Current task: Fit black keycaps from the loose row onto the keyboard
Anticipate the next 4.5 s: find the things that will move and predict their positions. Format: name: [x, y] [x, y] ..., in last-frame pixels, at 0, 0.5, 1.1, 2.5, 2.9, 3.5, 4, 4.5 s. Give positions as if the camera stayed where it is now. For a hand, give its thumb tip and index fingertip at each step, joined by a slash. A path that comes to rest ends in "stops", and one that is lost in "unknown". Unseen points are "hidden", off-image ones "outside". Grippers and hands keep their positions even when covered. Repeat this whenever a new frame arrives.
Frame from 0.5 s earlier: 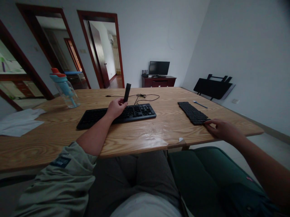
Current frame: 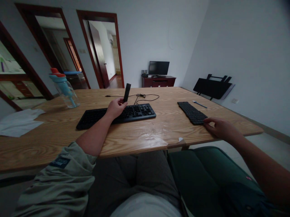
flat black stick tool: [127, 92] [128, 92] [128, 93] [128, 93] [130, 93] [147, 98] [155, 99] [154, 101]
left hand: [127, 103]/[126, 101] [128, 103]/[127, 101] [128, 103]/[127, 101] [127, 103]/[126, 101] [129, 103]/[129, 101] [139, 109]/[141, 105] [140, 113]/[143, 111] [141, 112]/[143, 111]
right hand: [204, 124]/[203, 123] [210, 125]/[210, 123] [209, 124]/[207, 124] [210, 125]/[209, 123] [210, 122]/[209, 119] [137, 103]/[135, 103] [148, 103]/[151, 107] [147, 106]/[148, 108]

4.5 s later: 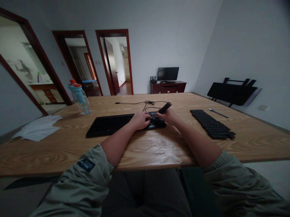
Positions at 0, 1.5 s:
flat black stick tool: [164, 108] [154, 106]
right hand: [156, 114]/[158, 116] [150, 106]/[150, 111]

